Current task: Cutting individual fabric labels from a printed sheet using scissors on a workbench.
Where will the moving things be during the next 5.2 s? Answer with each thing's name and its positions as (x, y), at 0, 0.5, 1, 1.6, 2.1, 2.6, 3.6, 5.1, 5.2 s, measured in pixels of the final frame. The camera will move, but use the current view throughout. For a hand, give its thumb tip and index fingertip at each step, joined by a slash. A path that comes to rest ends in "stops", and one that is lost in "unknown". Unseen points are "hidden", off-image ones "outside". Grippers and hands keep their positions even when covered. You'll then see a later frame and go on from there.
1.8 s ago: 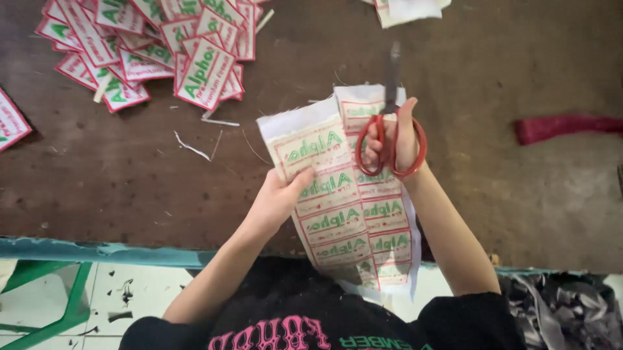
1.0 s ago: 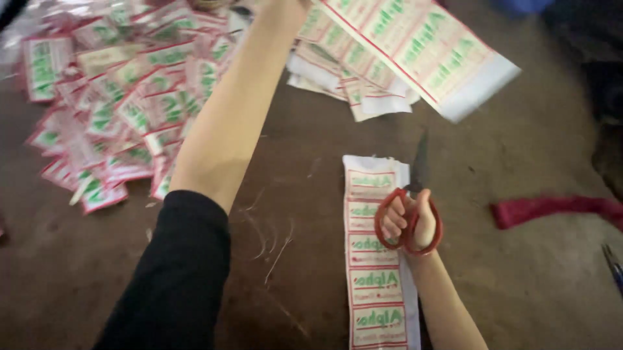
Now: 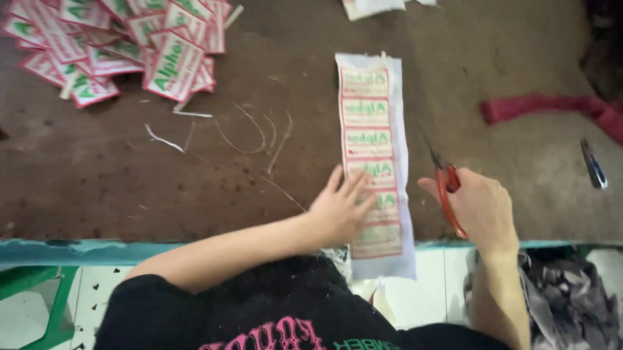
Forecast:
red-handled scissors: (443, 177) (432, 169) (389, 119) (386, 207) (348, 186) (353, 190) (347, 215) (337, 215) (339, 215)
strip of fabric labels: (373, 165) (311, 117) (321, 121) (338, 103) (338, 103) (338, 103) (337, 132) (337, 138) (338, 138)
left hand: (370, 225)/(380, 194) (311, 157)/(297, 116) (275, 155)/(258, 113) (297, 156)/(280, 110) (301, 157)/(280, 109) (318, 198)/(309, 198) (322, 163)/(306, 147) (319, 169)/(302, 148) (320, 170)/(304, 149)
right hand: (422, 183)/(455, 200) (421, 177)/(452, 183) (384, 129)/(401, 118) (394, 206)/(380, 234) (363, 172)/(349, 214) (372, 184)/(356, 219) (381, 220)/(340, 243) (349, 225)/(343, 212) (355, 222)/(334, 214)

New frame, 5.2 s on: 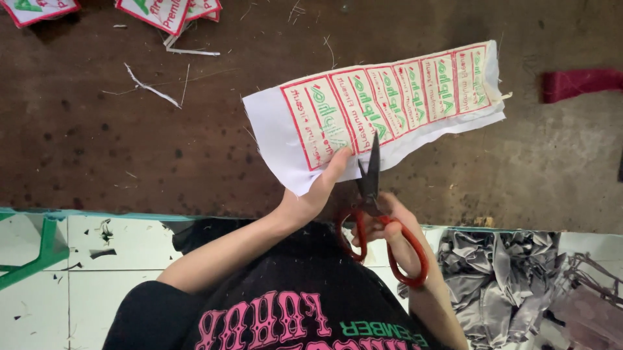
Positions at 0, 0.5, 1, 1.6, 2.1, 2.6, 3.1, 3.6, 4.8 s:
red-handled scissors: (372, 208) (367, 203) (365, 204) (366, 208) (366, 204) (365, 206) (359, 206) (358, 201) (353, 185)
strip of fabric labels: (380, 105) (377, 106) (375, 109) (376, 115) (375, 115) (374, 118) (374, 121) (375, 124) (398, 75)
left hand: (361, 155)/(343, 123) (359, 154)/(344, 125) (360, 153)/(343, 124) (358, 161)/(346, 130) (361, 163)/(348, 136) (362, 167)/(353, 140) (349, 154)/(339, 127) (351, 160)/(340, 132) (354, 175)/(299, 89)
right hand: (398, 231)/(361, 199) (401, 215)/(341, 229) (412, 228)/(342, 229) (376, 215)/(345, 229) (394, 218)/(349, 233) (398, 224)/(347, 237) (390, 223)/(346, 239) (387, 219)/(339, 234) (369, 207)/(356, 217)

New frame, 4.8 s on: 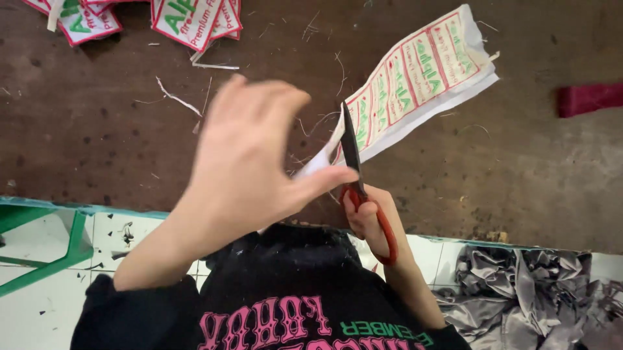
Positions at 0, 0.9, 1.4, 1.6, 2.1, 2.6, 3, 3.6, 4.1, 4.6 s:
red-handled scissors: (357, 190) (362, 177) (358, 170) (359, 169) (383, 177) (390, 216) (381, 210) (400, 187) (385, 215) (372, 227)
strip of fabric labels: (404, 87) (401, 105) (401, 100) (401, 103) (407, 92) stops
single fabric label: hidden hidden hidden hidden (311, 180) (336, 212) (321, 204) (315, 176) (295, 160) (308, 159)
left hand: (355, 177)/(307, 98) (339, 120)/(337, 120) (333, 116)/(335, 117) (334, 115)/(337, 116) (323, 136)/(328, 138) (281, 162)/(353, 159) (330, 188)/(343, 178) (342, 248)/(322, 249) (340, 172)/(344, 171) (354, 165)/(352, 171)
right hand: (370, 209)/(360, 222) (396, 196)/(343, 213) (391, 182)/(351, 206) (386, 177)/(353, 207) (402, 183)/(347, 202) (341, 217)/(337, 211) (354, 213)/(347, 214) (358, 192)/(350, 180) (410, 236)/(353, 232) (400, 251)/(346, 247)

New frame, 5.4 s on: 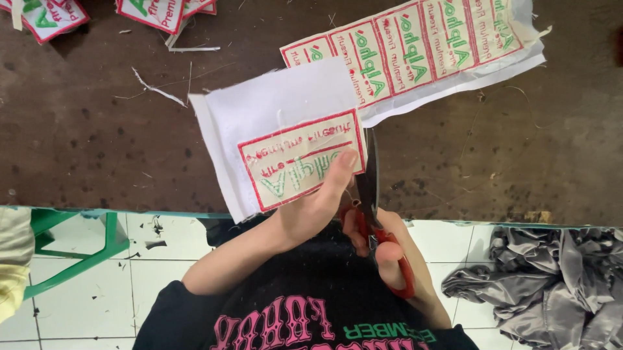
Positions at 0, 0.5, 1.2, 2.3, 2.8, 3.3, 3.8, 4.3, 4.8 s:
red-handled scissors: (371, 222) (369, 221) (364, 212) (360, 220) (358, 218) (359, 212) (364, 205) (365, 202) (429, 186)
single fabric label: (290, 149) (287, 150) (290, 152) (284, 152) (283, 155) (282, 161) (295, 165) (303, 172) (243, 149)
left hand: (353, 153)/(349, 166) (359, 152)/(342, 150) (355, 155)/(355, 155) (343, 151)/(336, 181) (347, 153)/(340, 194) (342, 160)/(340, 180) (356, 173)/(356, 186) (368, 185)/(372, 170) (296, 172)/(309, 164)
right hand: (396, 250)/(351, 243) (391, 244)/(362, 246) (385, 236)/(361, 245) (389, 247)/(334, 238) (376, 257)/(340, 238) (374, 249)/(350, 240) (384, 253)/(349, 238) (398, 242)/(351, 238) (482, 222)/(390, 225)

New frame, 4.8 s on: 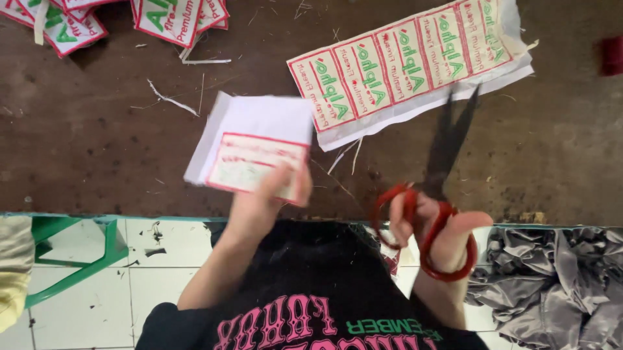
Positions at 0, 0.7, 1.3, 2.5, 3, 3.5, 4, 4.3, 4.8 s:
red-handled scissors: (432, 190) (371, 223) (411, 234) (377, 221) (382, 216) (386, 211) (386, 204) (383, 205) (379, 199)
single fabric label: (256, 156) (269, 177) (294, 124) (318, 116) (324, 108) (324, 105) (331, 117) (335, 124) (340, 142)
left hand: (306, 177)/(318, 170) (308, 201)/(299, 217) (330, 170)/(345, 180) (350, 156)/(342, 176) (355, 154)/(358, 166) (357, 146)/(357, 157) (357, 161)/(362, 153) (353, 134)/(364, 120) (361, 148)/(364, 124)
right hand: (482, 222)/(395, 227) (381, 174)/(349, 237) (434, 270)/(390, 243) (402, 249)/(375, 243) (412, 249)/(357, 229) (415, 241)/(387, 236) (416, 242)/(373, 226) (407, 247)/(363, 224) (412, 242)/(360, 224)

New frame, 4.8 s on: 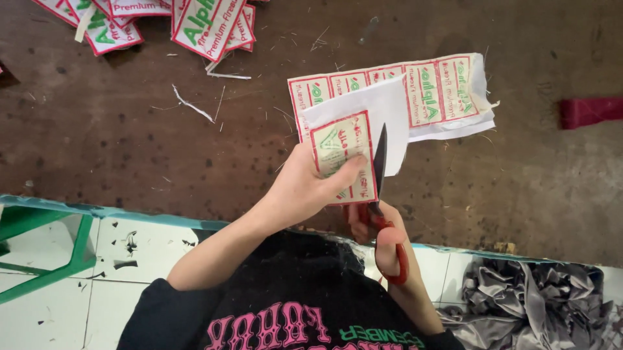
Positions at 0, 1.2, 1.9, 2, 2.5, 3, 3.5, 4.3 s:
red-handled scissors: (376, 209) (375, 205) (375, 204) (375, 204) (380, 211) (375, 229) (376, 225) (380, 222)
single fabric label: (347, 154) (344, 182) (345, 194) (345, 193) (314, 161) (311, 182) (308, 181) (325, 191)
left hand: (365, 160)/(369, 141) (356, 151)/(361, 141) (357, 169)/(362, 160) (357, 169)/(358, 159) (319, 139)/(319, 149) (329, 167)/(298, 171) (329, 164)/(305, 169) (351, 167)/(314, 170)
right hand: (405, 246)/(355, 234) (393, 237)/(359, 240) (398, 227)/(353, 234) (398, 228)/(354, 231) (418, 234)/(351, 239) (402, 256)/(359, 253) (402, 250)/(381, 251) (403, 245)/(376, 243)

